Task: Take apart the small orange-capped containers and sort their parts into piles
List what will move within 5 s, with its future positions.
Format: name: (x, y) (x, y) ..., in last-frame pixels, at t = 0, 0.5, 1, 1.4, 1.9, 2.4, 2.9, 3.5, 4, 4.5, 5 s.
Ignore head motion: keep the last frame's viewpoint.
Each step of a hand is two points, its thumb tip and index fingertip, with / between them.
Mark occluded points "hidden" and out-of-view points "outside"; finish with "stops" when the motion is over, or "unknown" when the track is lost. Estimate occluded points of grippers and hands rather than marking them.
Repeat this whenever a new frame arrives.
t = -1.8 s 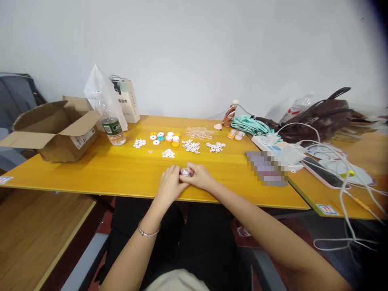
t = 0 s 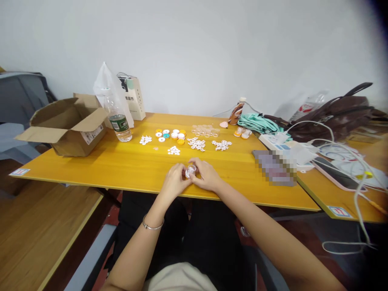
clear plastic dome lid: (190, 171) (192, 169) (192, 171) (192, 170) (194, 170) (227, 131) (221, 130) hidden hidden hidden hidden
right hand: (189, 175)/(188, 165) (189, 172)/(191, 163) (190, 174)/(191, 166) (189, 175)/(189, 165) (187, 173)/(191, 165) (226, 131)/(231, 128) (223, 133)/(223, 127) (214, 140)/(216, 136) (190, 176)/(191, 172) (190, 174)/(190, 172) (191, 173)/(189, 171)

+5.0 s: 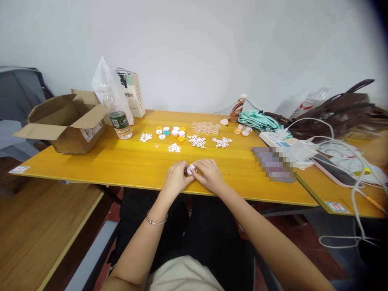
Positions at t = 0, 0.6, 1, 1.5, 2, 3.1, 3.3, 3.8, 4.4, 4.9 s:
white patterned ring: (192, 167) (198, 161) (203, 159) (203, 163) (198, 167) (194, 164) (193, 163) (193, 165) (208, 151) (199, 135)
small white patterned disc: (192, 167) (198, 161) (203, 158) (202, 162) (198, 166) (192, 163) (191, 163) stops
left hand: (194, 173)/(189, 173) (193, 170)/(190, 164) (192, 167)/(191, 156) (204, 167)/(206, 161) (197, 171)/(201, 161) (192, 168)/(195, 161) (192, 166)/(193, 161) stops
right hand: (192, 170)/(190, 169) (197, 165)/(195, 160) (202, 162)/(201, 152) (206, 166)/(208, 161) (199, 165)/(197, 164) (201, 162)/(197, 160) (194, 172)/(194, 161) (196, 170)/(194, 171) (209, 150)/(209, 152) (199, 135)/(199, 136)

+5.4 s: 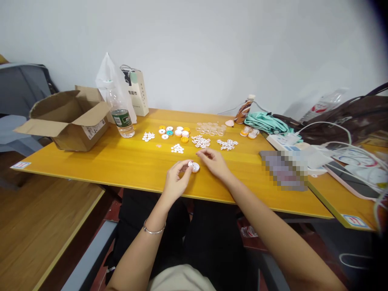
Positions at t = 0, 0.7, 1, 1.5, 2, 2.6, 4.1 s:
right hand: (198, 152)/(196, 154) (194, 167)/(192, 167) (195, 168)/(192, 169) (195, 166)/(192, 166) (196, 165)/(196, 166) (195, 168)/(192, 165) (197, 169)/(195, 164)

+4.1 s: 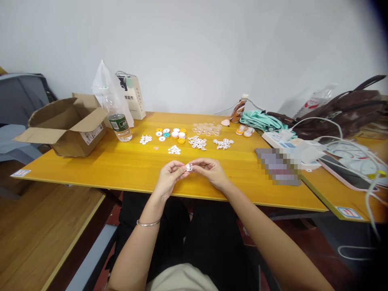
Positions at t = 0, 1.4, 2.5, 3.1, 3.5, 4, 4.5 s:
small white patterned disc: (189, 167) (195, 136) hidden hidden hidden hidden hidden
right hand: (192, 169)/(190, 164) (194, 134)/(194, 134) (219, 137)/(221, 138) (219, 142)/(214, 135) (221, 147)/(213, 141) (196, 141)/(196, 134) (191, 141)/(189, 139)

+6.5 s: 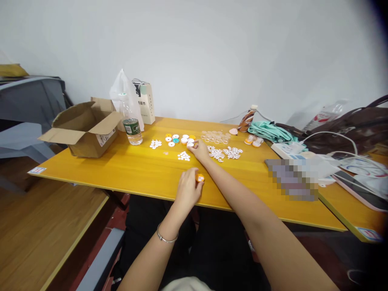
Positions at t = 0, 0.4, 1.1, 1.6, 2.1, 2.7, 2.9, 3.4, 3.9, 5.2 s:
orange container cap: (200, 178) (200, 177) (200, 180) (201, 178) (203, 177) (205, 175) stops
small white peg: hidden hidden (201, 180) hidden hidden hidden hidden hidden hidden (204, 173)
left hand: (201, 181)/(200, 170) (200, 181)/(200, 171) (202, 183)/(203, 177) (200, 180)/(202, 180) (201, 178)/(199, 178) (201, 178)/(199, 178) (201, 177)/(200, 176) (203, 176)/(202, 176) stops
right hand: (188, 146)/(193, 143) (193, 150)/(196, 149) (202, 186)/(202, 176) (202, 184)/(198, 175) (201, 183)/(202, 177) (201, 181)/(204, 175) (201, 180)/(205, 173) stops

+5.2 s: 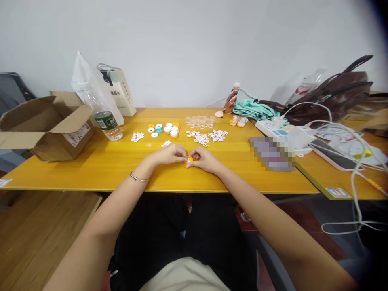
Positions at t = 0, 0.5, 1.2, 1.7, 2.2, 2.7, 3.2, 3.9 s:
small white peg: (188, 159) (167, 144) hidden hidden hidden hidden hidden hidden
left hand: (188, 161)/(188, 162) (164, 144)/(164, 145) (188, 160)/(191, 161) (188, 161)/(192, 164) (188, 161)/(190, 163) (190, 160)/(191, 162) (190, 162)/(191, 164) (191, 164)/(189, 162)

